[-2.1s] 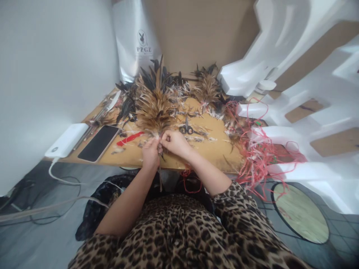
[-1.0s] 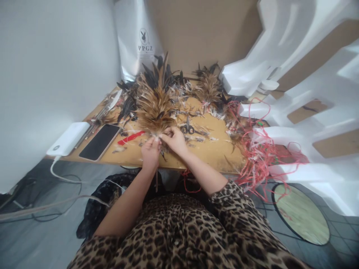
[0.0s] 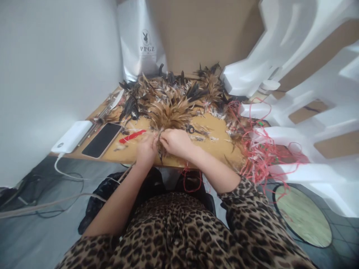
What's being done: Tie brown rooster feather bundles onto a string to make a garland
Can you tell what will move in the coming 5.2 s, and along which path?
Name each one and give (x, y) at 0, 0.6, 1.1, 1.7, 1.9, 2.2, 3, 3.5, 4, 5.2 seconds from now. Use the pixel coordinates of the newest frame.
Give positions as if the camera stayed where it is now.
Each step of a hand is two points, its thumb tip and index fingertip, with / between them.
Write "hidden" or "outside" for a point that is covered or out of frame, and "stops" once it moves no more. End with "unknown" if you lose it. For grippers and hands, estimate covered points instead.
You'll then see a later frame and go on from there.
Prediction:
brown and black feather garland on a stick: (170, 114) (189, 129) (153, 102) (164, 101) (161, 108) (161, 109) (174, 104) (171, 107) (170, 108) (167, 106)
red binding string: (186, 173) (189, 166) (206, 128) (183, 171) (159, 144) (157, 145) (183, 168) (183, 170) (166, 140) (188, 156)
left hand: (158, 138)/(160, 134) (163, 144)/(163, 141) (136, 141)/(134, 144) (158, 138)/(156, 143) (157, 143)/(153, 146) (155, 145)/(150, 145) (166, 144)/(166, 139) (163, 145)/(160, 139) (167, 143)/(167, 143) (167, 136)/(165, 138)
right hand: (161, 138)/(162, 140) (161, 127)/(162, 128) (212, 124)/(213, 126) (159, 138)/(160, 140) (158, 143)/(161, 146) (159, 145)/(160, 148) (167, 142)/(168, 146) (163, 141)/(167, 147) (166, 140)/(167, 146) (184, 134)/(177, 132)

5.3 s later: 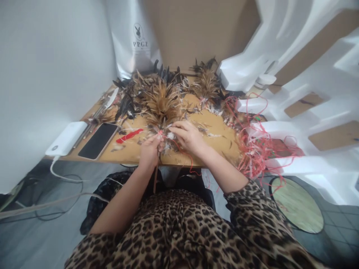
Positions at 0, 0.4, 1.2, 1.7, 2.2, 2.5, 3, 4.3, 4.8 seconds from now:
brown and black feather garland on a stick: (160, 103) (163, 104) (160, 104) (163, 102) (165, 104) (162, 101) (167, 104) (171, 100) (179, 106)
red binding string: (190, 159) (191, 167) hidden hidden hidden hidden hidden hidden hidden
small brown feather bundle: (171, 126) (164, 123) (161, 125) (163, 124) hidden hidden hidden hidden hidden
right hand: (176, 133)/(168, 130) (165, 135)/(161, 135) (167, 137)/(169, 138) (164, 135)/(167, 138) (162, 136)/(165, 137) (162, 137)/(163, 137) (159, 137)/(163, 143) (160, 130)/(163, 138) (162, 131)/(167, 138)

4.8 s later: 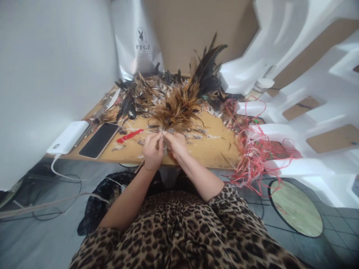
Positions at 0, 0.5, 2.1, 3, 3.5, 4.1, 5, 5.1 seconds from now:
brown and black feather garland on a stick: (179, 107) (173, 107) (167, 103) (165, 103) (159, 104) (161, 103) (151, 102) (154, 100)
red binding string: hidden hidden hidden (179, 162) (160, 140) (172, 136) (177, 161) (178, 160)
left hand: (162, 140)/(163, 133) (165, 136)/(166, 141) (160, 141)/(161, 143) (161, 141)/(164, 148) (159, 141)/(160, 147) (161, 137)/(159, 142) (155, 135)/(152, 137) (158, 131)/(155, 134)
right hand: (163, 131)/(167, 138) (164, 135)/(166, 140) (155, 137)/(158, 138) (162, 140)/(163, 145) (158, 139)/(160, 143) (180, 131)/(180, 134) (223, 119)/(228, 116) (215, 116)/(220, 113)

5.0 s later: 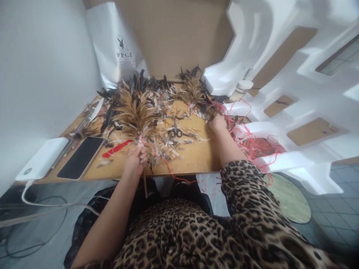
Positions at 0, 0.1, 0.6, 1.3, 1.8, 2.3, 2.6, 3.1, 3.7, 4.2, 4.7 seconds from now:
brown and black feather garland on a stick: (136, 112) (140, 110) (147, 92) (154, 96) (156, 95) (163, 96) (164, 96) (163, 97) (157, 96) (169, 101) (178, 124)
red binding string: (170, 170) (170, 169) (170, 157) (174, 157) (176, 157) (176, 155) (176, 155) (177, 156) (175, 157) (179, 162) (191, 158)
small brown feather bundle: (213, 112) (207, 111) (200, 117) (198, 115) (169, 109) (162, 110) (163, 110) (162, 111) (157, 111) hidden hidden
left hand: (144, 145)/(140, 148) (147, 141)/(143, 144) (152, 118)/(152, 118) (157, 121)/(158, 120) (160, 121)/(160, 123) (160, 119)/(162, 125) (164, 121)/(163, 126) (164, 121)/(164, 125) (160, 120)/(159, 127) (158, 129)/(159, 136) (161, 137)/(161, 135)
right hand: (211, 122)/(216, 118) (204, 119)/(208, 116) (217, 107)/(219, 104) (195, 121)/(201, 123) (170, 116)/(173, 118) (160, 121)/(163, 120) (161, 122)/(164, 121) (161, 122)/(164, 122) (159, 124)/(162, 124) (159, 133)/(159, 137) (165, 118)/(163, 124)

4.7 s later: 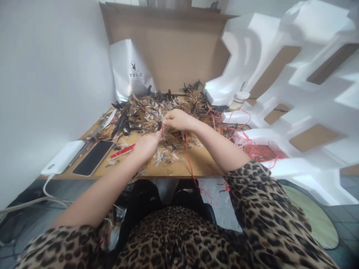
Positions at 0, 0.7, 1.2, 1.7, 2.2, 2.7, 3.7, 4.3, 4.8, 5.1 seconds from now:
brown and black feather garland on a stick: (177, 129) (173, 134) (164, 109) (155, 112) (155, 117) (154, 112) (160, 109) (149, 114) (145, 116) (149, 117)
red binding string: (188, 158) (220, 138) (167, 151) (155, 143) (153, 149) (161, 165) (167, 166) (182, 159) (169, 168) (170, 169)
small brown feather bundle: (203, 123) (203, 123) (203, 123) (203, 123) (203, 123) (203, 123) (203, 123) (203, 123) (205, 127) (171, 130)
left hand: (162, 140)/(162, 139) (144, 151)/(144, 149) (154, 137)/(151, 142) (151, 142)/(149, 144) (149, 145)/(148, 146) unknown
right hand: (165, 123)/(164, 128) (195, 125)/(193, 126) (171, 144)/(170, 141) (155, 144)/(158, 148) (154, 147)/(157, 152) (152, 146)/(153, 149) (156, 147)/(157, 149) (175, 142)/(175, 146) (205, 135)/(202, 134) (176, 139)/(170, 137)

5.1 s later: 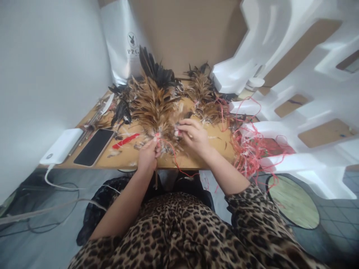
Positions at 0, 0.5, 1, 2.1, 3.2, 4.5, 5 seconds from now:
brown and black feather garland on a stick: (154, 105) (159, 104) (155, 103) (172, 114) (146, 100) (148, 71) (168, 80)
red binding string: (176, 162) (178, 165) (177, 166) (193, 173) (200, 89) (161, 173) (160, 175)
small brown feather bundle: (178, 121) (162, 123) (156, 125) hidden hidden hidden hidden
left hand: (159, 137)/(158, 144) (157, 137)/(160, 144) (161, 141)/(161, 144) (153, 145)/(156, 139) (134, 149)/(130, 149) (141, 147)/(133, 148) (151, 151)/(145, 150)
right hand: (183, 131)/(177, 129) (164, 141)/(158, 140) (166, 139)/(158, 140) (155, 144)/(157, 147) (203, 131)/(204, 131) (181, 122)/(184, 101) unknown

